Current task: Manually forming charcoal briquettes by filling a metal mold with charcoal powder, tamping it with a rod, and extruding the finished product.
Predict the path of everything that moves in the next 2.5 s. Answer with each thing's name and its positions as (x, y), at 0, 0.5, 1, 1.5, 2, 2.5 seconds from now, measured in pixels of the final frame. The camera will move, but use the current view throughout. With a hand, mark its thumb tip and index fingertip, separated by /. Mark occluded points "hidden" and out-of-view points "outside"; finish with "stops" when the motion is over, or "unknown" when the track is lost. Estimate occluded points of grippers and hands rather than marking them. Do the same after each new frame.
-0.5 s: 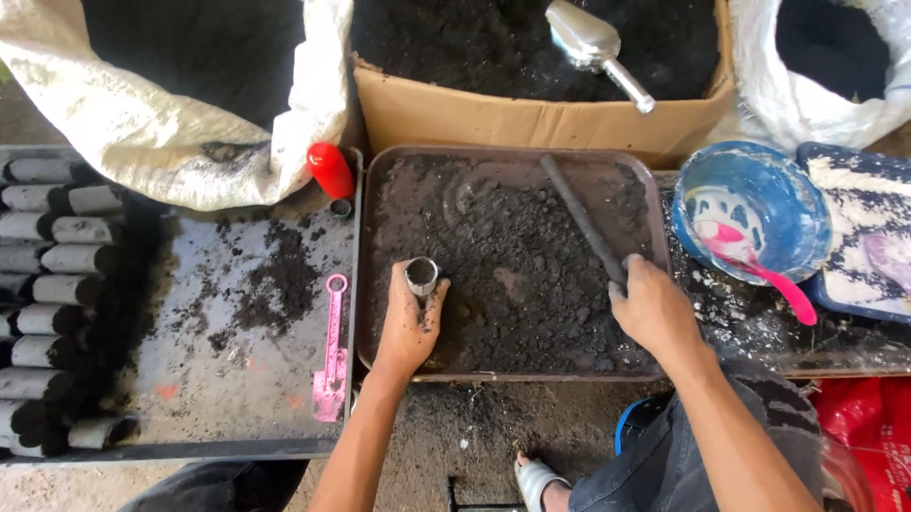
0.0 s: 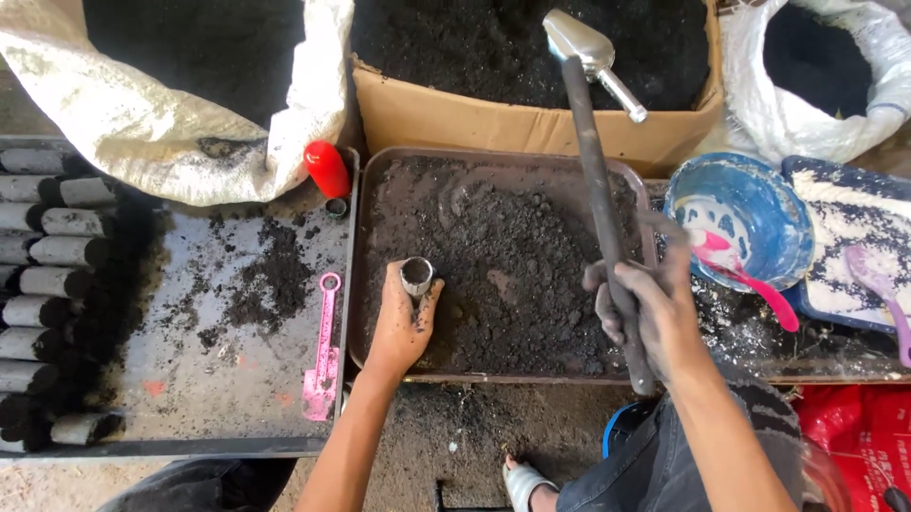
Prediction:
long dark gray tamping rod: (606, 220) (612, 236) (630, 186) (538, 125) (451, 170) (414, 184)
left hand: (439, 278)/(422, 269) (435, 284)/(421, 271) (429, 289)/(418, 275) (431, 288)/(416, 280) (435, 280)/(418, 271) (416, 291)/(397, 195)
right hand: (613, 255)/(598, 257) (571, 248)/(570, 246) (652, 111)/(645, 199) (426, 129)/(445, 198) (376, 179)/(397, 231) (352, 190)/(381, 233)

